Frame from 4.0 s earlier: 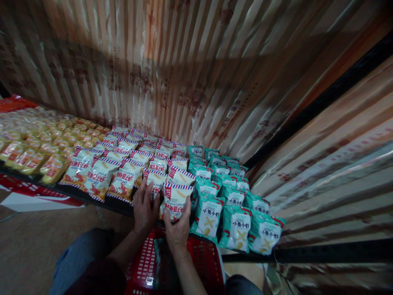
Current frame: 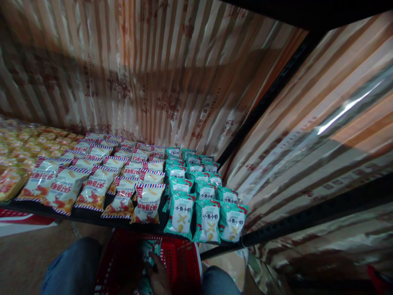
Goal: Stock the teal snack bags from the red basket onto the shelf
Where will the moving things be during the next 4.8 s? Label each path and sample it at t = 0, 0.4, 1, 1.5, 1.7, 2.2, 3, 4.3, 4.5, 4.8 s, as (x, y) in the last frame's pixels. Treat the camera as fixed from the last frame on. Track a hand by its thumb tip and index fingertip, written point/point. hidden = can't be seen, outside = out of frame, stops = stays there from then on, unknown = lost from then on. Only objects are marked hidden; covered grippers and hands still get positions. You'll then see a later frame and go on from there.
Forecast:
teal snack bag: (148, 256) (148, 263) (148, 268) (146, 278) (148, 284) (148, 281) (150, 280) (139, 287) (143, 292) outside
right hand: (145, 264)/(146, 257) (154, 257)/(152, 249) (156, 266)/(162, 242) (153, 283)/(150, 271) (157, 283)/(153, 274) (162, 283)/(154, 291) (166, 291)/outside outside/(150, 284) (165, 283)/(162, 272) (160, 285)/(155, 290)

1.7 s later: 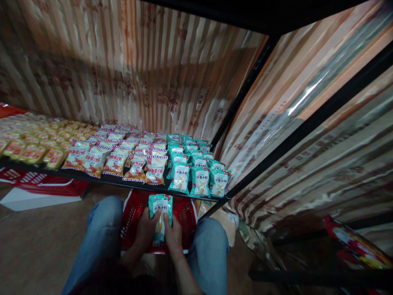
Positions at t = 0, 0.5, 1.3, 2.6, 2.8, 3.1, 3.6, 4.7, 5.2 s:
teal snack bag: (160, 216) (160, 214) (161, 212) (155, 214) (157, 218) (158, 222) (161, 219) (173, 191) (174, 193)
left hand: (159, 207)/(155, 211) (153, 207)/(153, 212) (152, 203)/(152, 211) (154, 212)/(155, 212) (156, 212)/(158, 215) (159, 214)/(160, 216) (158, 210)/(159, 214) (171, 203)/(171, 196) (170, 205)/(171, 197)
right hand: (166, 213)/(163, 213) (169, 213)/(164, 220) (172, 214)/(167, 223) (166, 217)/(161, 213) (171, 213)/(169, 211) (168, 214)/(165, 220) (172, 213)/(168, 217) (187, 201)/(190, 192) (184, 209)/(189, 202)

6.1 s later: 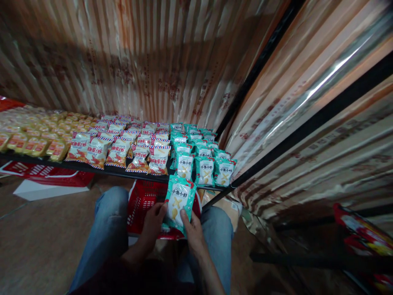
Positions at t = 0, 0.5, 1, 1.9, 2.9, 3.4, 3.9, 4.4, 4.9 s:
teal snack bag: (179, 202) (173, 199) (166, 192) (131, 162) (139, 169) (140, 175) (154, 182) (166, 183) (165, 183)
left hand: (168, 203)/(170, 207) (160, 199)/(162, 205) (153, 193)/(156, 194) (120, 161)/(119, 169) (128, 167)/(128, 174) (131, 171)/(130, 179) (143, 181)/(142, 187) (156, 183)/(153, 192) (154, 181)/(154, 189)
right hand: (182, 209)/(177, 204) (179, 207)/(175, 206) (168, 193)/(166, 193) (136, 170)/(135, 168) (146, 178)/(146, 174) (149, 182)/(146, 182) (162, 185)/(159, 185) (175, 181)/(169, 187) (175, 182)/(170, 189)

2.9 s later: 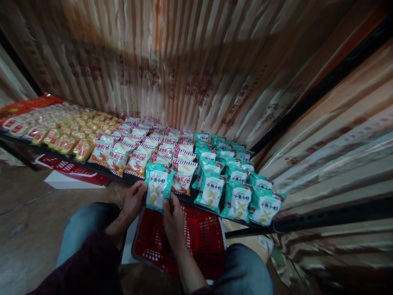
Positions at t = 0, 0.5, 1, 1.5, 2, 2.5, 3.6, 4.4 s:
teal snack bag: (158, 187) (159, 195) (174, 207) (188, 212) (187, 211) (178, 204) (143, 170) (145, 170)
left hand: (147, 184)/(146, 191) (150, 190)/(147, 198) (162, 204)/(160, 210) (177, 211)/(173, 221) (175, 208)/(174, 217) (158, 198)/(162, 203) (134, 172)/(134, 179) (138, 172)/(138, 178)
right hand: (165, 200)/(165, 193) (169, 207)/(164, 203) (184, 214)/(178, 211) (200, 212)/(191, 215) (200, 213)/(191, 219) (188, 205)/(181, 210) (159, 190)/(157, 178) (157, 186)/(162, 172)

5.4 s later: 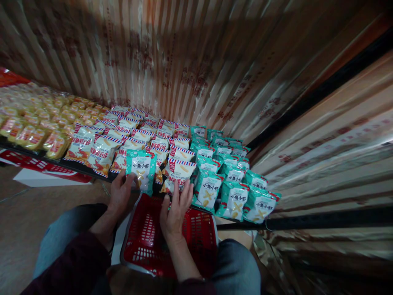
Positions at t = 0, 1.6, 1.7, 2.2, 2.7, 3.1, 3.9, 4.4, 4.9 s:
teal snack bag: (141, 170) (149, 192) (156, 195) (200, 221) (209, 214) (201, 208) (200, 199) (197, 197) (210, 216)
teal snack bag: (208, 191) (208, 191) (208, 191) (208, 191) (208, 191) (208, 191) (206, 181) (206, 178) (207, 190)
left hand: (134, 174)/(133, 180) (143, 194)/(140, 195) (150, 199)/(147, 196) (192, 226)/(189, 222) (196, 205)/(198, 200) (190, 201)/(189, 197) (198, 200)/(192, 199) (193, 198)/(186, 196) (207, 212)/(201, 204)
right hand: (169, 197)/(176, 181) (180, 207)/(186, 191) (183, 214)/(188, 197) (202, 229)/(198, 219) (223, 209)/(220, 194) (217, 202)/(208, 195) (212, 195)/(204, 190) (212, 194)/(202, 191) (221, 217)/(219, 203)

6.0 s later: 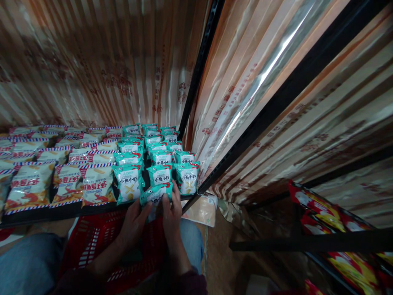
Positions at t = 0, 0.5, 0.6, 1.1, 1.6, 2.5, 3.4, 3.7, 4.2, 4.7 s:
teal snack bag: (156, 202) (155, 200) (152, 200) (153, 211) (155, 211) (153, 208) (153, 212) (157, 214) (167, 210) (169, 207)
teal snack bag: (161, 178) (161, 178) (158, 178) (158, 180) (157, 179) (153, 181) stops
left hand: (152, 201)/(156, 196) (152, 200)/(155, 199) (151, 199)/(151, 200) (148, 203)/(149, 204) (150, 202)/(153, 201) (149, 201)/(148, 202) (151, 204)/(148, 206) (153, 206)/(152, 206) (163, 203)/(164, 201) (167, 199)/(168, 197)
right hand: (166, 196)/(165, 185) (168, 193)/(166, 181) (174, 189)/(172, 176) (172, 180)/(173, 169) (167, 173)/(172, 164) (163, 169)/(164, 160) (179, 182)/(172, 172) (197, 192)/(193, 177) (195, 187)/(198, 173) (195, 185)/(196, 174)

